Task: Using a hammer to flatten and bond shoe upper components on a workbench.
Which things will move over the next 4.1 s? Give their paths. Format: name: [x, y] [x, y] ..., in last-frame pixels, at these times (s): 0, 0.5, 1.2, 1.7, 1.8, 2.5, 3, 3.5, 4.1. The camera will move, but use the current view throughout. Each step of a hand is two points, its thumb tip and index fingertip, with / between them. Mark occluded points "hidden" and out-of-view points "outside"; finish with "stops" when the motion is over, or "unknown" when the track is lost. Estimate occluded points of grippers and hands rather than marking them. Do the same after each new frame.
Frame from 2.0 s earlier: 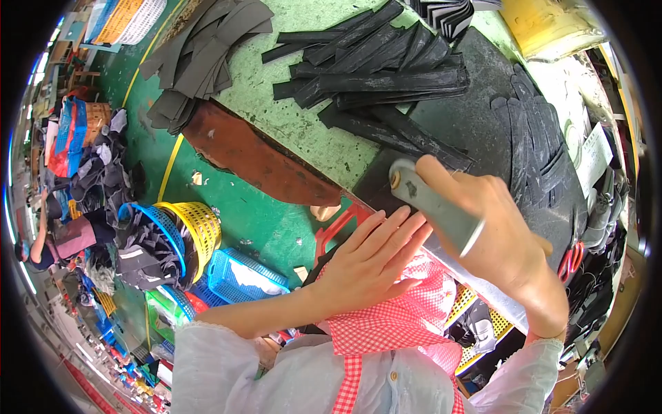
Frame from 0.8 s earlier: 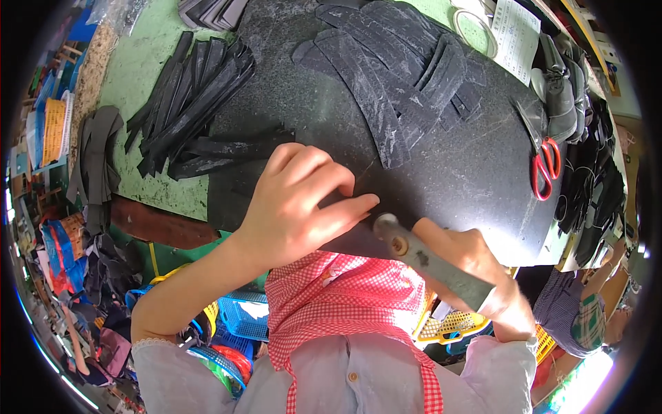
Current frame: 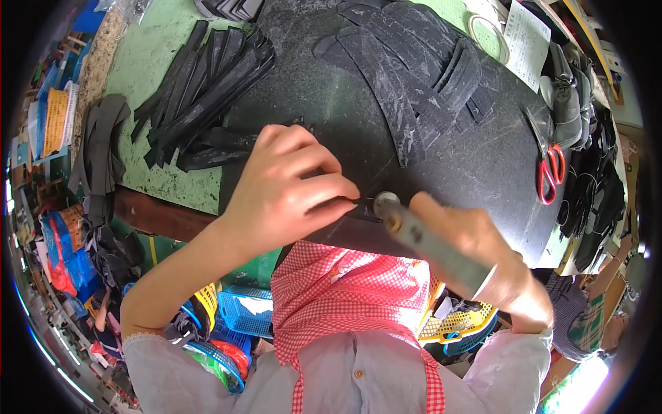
metal hammer with wooden handle: [432, 246] [398, 246] [370, 219] [329, 211] [328, 214] [510, 126] [498, 141] [423, 274] [462, 261]
black leather strip: [331, 205] [312, 199] [286, 193] [266, 190] [266, 192] [224, 81] hidden hidden hidden
black leather strip: [388, 91] [388, 91] [388, 91] [388, 91] [388, 91] [388, 91] [376, 129] [335, 209] [341, 207]
small bunch of black leather strips: [228, 147] [228, 147] [228, 147] [228, 147] [228, 147] [214, 78] [234, 83] [234, 83] hidden
left hand: [333, 204]/[347, 194] [307, 205]/[325, 195] [266, 193]/[276, 183] [250, 191]/[252, 175] [249, 193]/[252, 179] [231, 111]/[237, 98] [363, 169]/[373, 158] [352, 220]/[379, 203] [355, 217]/[377, 210]
right hand: [421, 241]/[422, 222] [386, 240]/[386, 218] [351, 217]/[348, 194] [313, 216]/[308, 191] [306, 213]/[303, 188] [474, 134]/[465, 108] [466, 140]/[465, 126] [412, 268]/[419, 256] [435, 257]/[444, 236]

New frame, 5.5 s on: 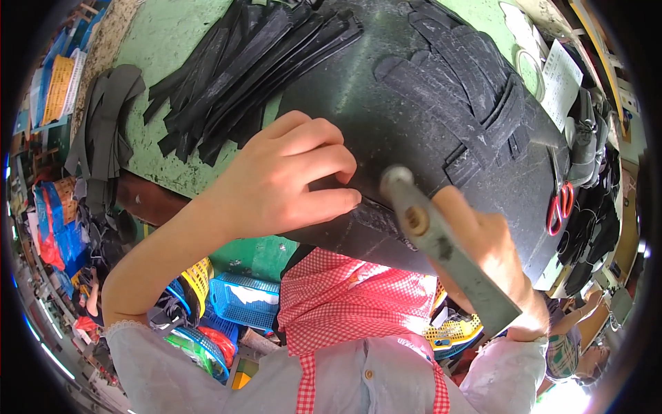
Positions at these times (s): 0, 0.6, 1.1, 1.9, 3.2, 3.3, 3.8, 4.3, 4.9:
metal hammer with wooden handle: [447, 252] [402, 240] [390, 219] [377, 205] [343, 224] [333, 213] [509, 225] [458, 289] [462, 276]
black leather strip: [357, 207] [328, 205] [324, 203] [329, 207] [346, 239] [363, 234] [365, 209] [379, 217] [380, 214]
left hand: [335, 204]/[350, 195] [306, 200]/[319, 188] [290, 195]/[299, 186] [284, 202]/[284, 196] [323, 258]/[323, 229] [359, 278]/[361, 235] [372, 248]/[386, 253] [396, 228]/[419, 219] [393, 228]/[414, 220]
right hand: [427, 236]/[431, 219] [387, 230]/[384, 210] [363, 223]/[359, 193] [345, 215]/[341, 174] [334, 217]/[332, 199] [330, 207]/[328, 192] [475, 227]/[478, 215] [436, 292]/[450, 269] [455, 264]/[463, 250]

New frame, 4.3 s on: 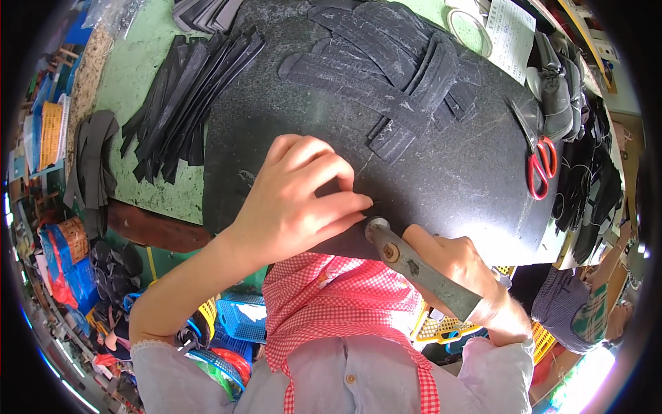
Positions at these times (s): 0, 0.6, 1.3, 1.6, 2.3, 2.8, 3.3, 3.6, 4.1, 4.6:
metal hammer with wooden handle: [422, 271] [423, 256] [409, 232] [388, 238] [324, 243] [300, 225] [301, 189] [373, 145] [484, 125] [406, 285]
black leather strip: [321, 207] [321, 204] [317, 211] [305, 208] [270, 204] [250, 206] [293, 199] [304, 188] hidden hidden
black leather strip: [352, 87] [352, 87] [352, 87] [352, 87] [352, 87] [352, 87] [352, 87] [352, 87] [351, 94] [305, 216]
left hand: [345, 216]/[362, 203] [341, 216]/[356, 205] [302, 213]/[315, 205] [285, 209]/[294, 202] [248, 207]/[252, 190] [228, 203]/[233, 189] [293, 262]/[301, 242] [286, 209]/[308, 192] [382, 120]/[389, 98] [333, 226]/[361, 204]
right hand: [397, 278]/[408, 251] [413, 244]/[417, 228] [391, 227]/[392, 208] [372, 226]/[373, 207] [319, 229]/[312, 210] [289, 219]/[276, 193] [264, 193]/[260, 179] [330, 166]/[319, 142] [454, 127]/[449, 113] [398, 284]/[395, 257]

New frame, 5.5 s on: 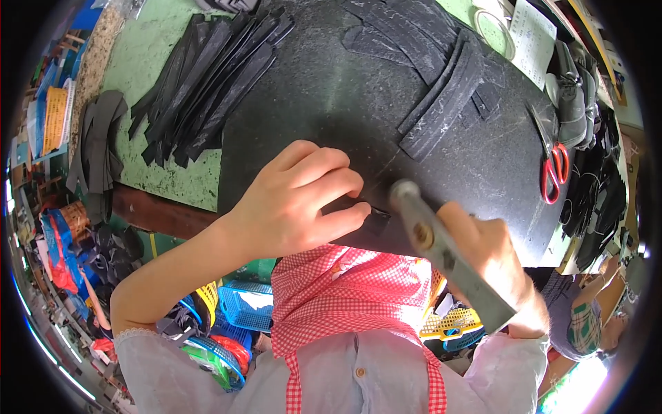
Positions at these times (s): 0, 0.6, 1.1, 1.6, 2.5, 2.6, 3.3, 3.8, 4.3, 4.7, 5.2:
metal hammer with wooden handle: [450, 259] [405, 258] [400, 241] [374, 222] [348, 204] [339, 214] [296, 227] [415, 248] [407, 226] [403, 225] [401, 223]
black leather strip: [336, 207] [321, 203] [312, 205] [299, 204] [281, 206] [280, 207] [291, 224] [349, 219] [352, 218] [353, 223] [355, 227]
left hand: [340, 216]/[357, 209] [316, 209]/[336, 200] [295, 206]/[306, 196] [276, 207]/[286, 197] [253, 206]/[254, 195] [254, 206]/[254, 196] [249, 207]/[244, 200] [328, 195]/[331, 179] [319, 203]/[327, 191] [316, 206]/[321, 200] [313, 211]/[315, 207]
right hand: [432, 247]/[436, 230] [392, 247]/[397, 232] [377, 232]/[380, 208] [357, 222]/[351, 199] [314, 220]/[311, 192] [312, 222]/[307, 197] [294, 220]/[280, 189] [387, 239]/[395, 221] [377, 233]/[382, 195] [380, 226]/[378, 192] [375, 224]/[378, 195]

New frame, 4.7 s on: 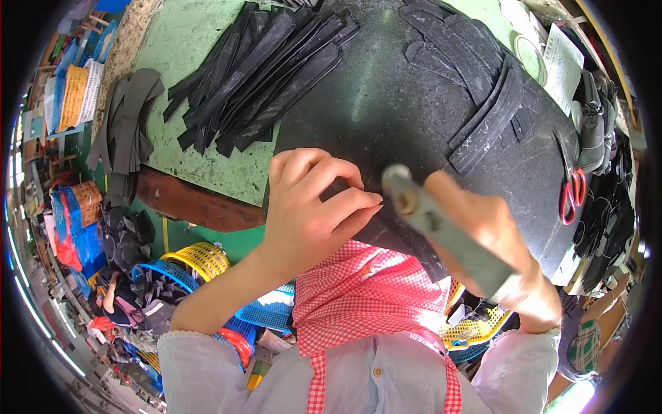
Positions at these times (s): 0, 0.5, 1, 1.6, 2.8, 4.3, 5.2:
metal hammer with wooden handle: [447, 233] [447, 231] [429, 230] [497, 258] [487, 250] [394, 241] [356, 157]
black leather strip: [398, 228] [398, 232] [410, 240] [405, 189] [385, 198] [321, 194] [350, 207]
left hand: [359, 208]/[369, 202] [356, 213]/[361, 209] [400, 287]/[410, 241] [405, 209]/[423, 182] [381, 202]/[397, 197] [303, 192]/[317, 181] [369, 234]/[383, 221]
right hand: [425, 233]/[428, 200] [423, 231]/[429, 203] [416, 223]/[417, 202] [471, 257]/[480, 248] [466, 236]/[469, 217] [390, 230]/[383, 206] [356, 181]/[350, 158]

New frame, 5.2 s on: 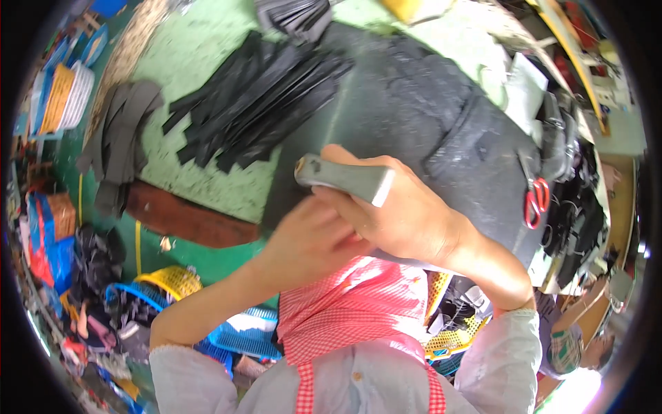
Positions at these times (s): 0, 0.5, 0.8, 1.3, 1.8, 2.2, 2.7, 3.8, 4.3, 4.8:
metal hammer with wooden handle: [343, 178] [506, 175] [504, 180] [441, 281] [461, 265] [465, 260] [451, 250] [412, 232] [386, 226] [366, 238]
black leather strip: [336, 223] [299, 139] stops
black leather strip: [460, 137] [477, 125] [477, 195] [378, 224] [381, 221] [381, 223] [373, 223] [339, 214] [321, 215] [320, 230]
left hand: [352, 247]/[364, 235] [438, 155]/[457, 155] [444, 203]/[463, 193] [381, 235]/[411, 218] [385, 230]/[407, 225] [373, 228]/[392, 222] [358, 226]/[374, 217] [315, 212]/[327, 204] [300, 210]/[307, 198] [295, 217]/[301, 207]
right hand: [344, 198]/[339, 179] [486, 174]/[487, 164] [487, 177]/[490, 170] [433, 276]/[436, 263] [447, 264]/[453, 251] [443, 256]/[451, 242] [432, 248]/[440, 233] [392, 232]/[396, 214] [372, 229]/[366, 210] [357, 230]/[353, 208]

